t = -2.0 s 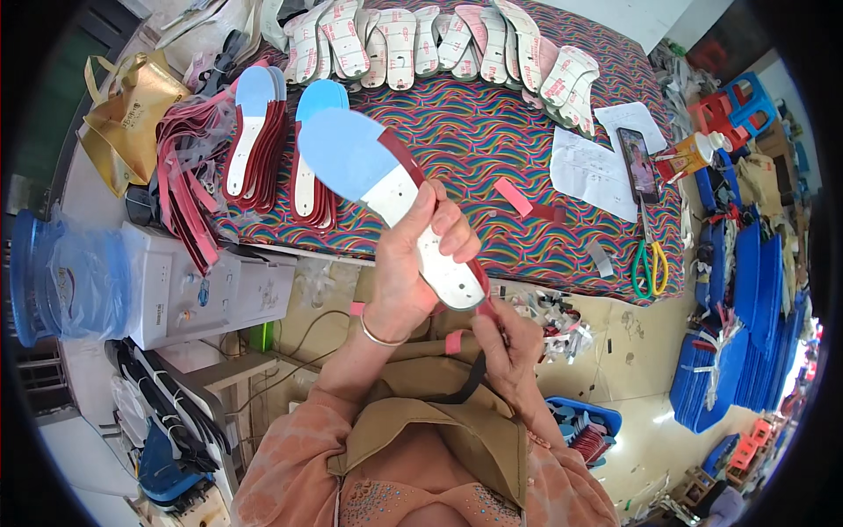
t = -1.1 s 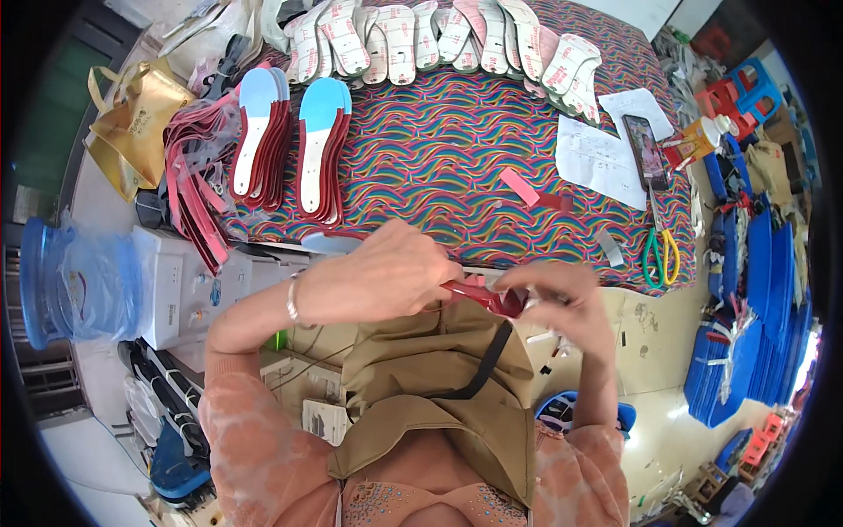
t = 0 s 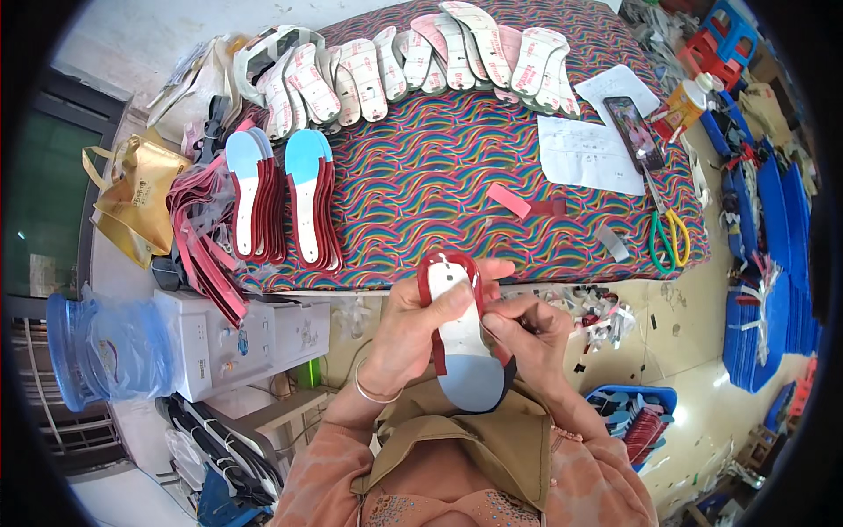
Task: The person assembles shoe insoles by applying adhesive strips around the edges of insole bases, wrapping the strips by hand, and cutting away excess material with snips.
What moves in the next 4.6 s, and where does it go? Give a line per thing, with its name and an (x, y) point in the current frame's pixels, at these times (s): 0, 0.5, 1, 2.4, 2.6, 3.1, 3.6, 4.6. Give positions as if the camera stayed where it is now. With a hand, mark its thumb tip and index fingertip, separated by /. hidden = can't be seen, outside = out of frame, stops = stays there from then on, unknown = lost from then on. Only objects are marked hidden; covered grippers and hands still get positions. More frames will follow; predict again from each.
white and blue insole: (464, 336) (475, 326) (482, 316) (473, 315) (471, 315) (476, 305) (469, 302) (433, 278)
dark red adhesive strip: (474, 283) (485, 274) (470, 267) (465, 282) (463, 286) (475, 250) (473, 253) (429, 236)
small metal snips: (571, 291) (549, 303) (550, 285) (557, 290) (553, 295) (538, 313) (529, 318) (544, 315)
left hand: (470, 285)/(488, 262) (479, 275)/(493, 242) (480, 270)/(485, 258) (439, 252)/(451, 240) (444, 243)/(460, 240) (494, 280)/(492, 256) (502, 298)/(509, 281) (452, 258)/(463, 244)
right hand: (490, 317)/(491, 311) (504, 307)/(501, 306) (506, 293)/(511, 281) (514, 309)/(513, 308) (509, 315)/(507, 313) (503, 314)/(504, 303) (501, 313)/(503, 306) (512, 333)/(501, 281)

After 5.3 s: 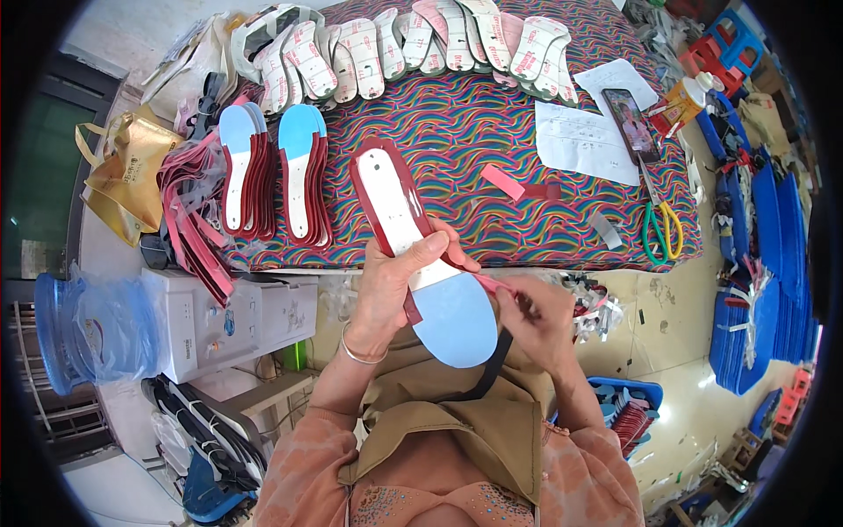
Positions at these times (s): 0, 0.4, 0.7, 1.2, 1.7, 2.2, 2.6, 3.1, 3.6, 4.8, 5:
white and blue insole: (421, 257) (417, 259) (424, 265) (433, 274) (437, 275) (439, 275) (423, 264) (399, 270) (427, 280) (502, 289) (495, 288)
dark red adhesive strip: (421, 217) (403, 220) (404, 225) (414, 234) (420, 236) (421, 232) (423, 227) (405, 235) (447, 241) (532, 254) (495, 262)
small metal snips: (526, 306) (502, 274) (496, 311) (499, 314) (502, 318) (500, 318) (497, 318) (494, 318) hidden (560, 174) (569, 172)
small red and pink strip offcut: hidden hidden hidden hidden hidden (507, 274) (557, 227) (557, 227) (557, 227) hidden hidden
left hand: (440, 234)/(448, 230) (408, 216)/(415, 217) (414, 222)/(421, 223) (424, 231)/(433, 234) (429, 234)/(436, 235) (435, 237)/(442, 234) (458, 259)/(470, 245) (434, 281)/(438, 265) (457, 305)/(459, 288) (526, 306)/(522, 280) (477, 258)/(541, 272)
right hand: (503, 292)/(502, 285) (515, 279)/(506, 266) (494, 287)/(478, 272) (496, 280)/(488, 260) (499, 293)/(494, 269) (504, 285)/(498, 271) (491, 280)/(498, 294) (459, 312)/(469, 309) (471, 332)/(474, 334) (547, 182)/(516, 203) (553, 174)/(535, 197)

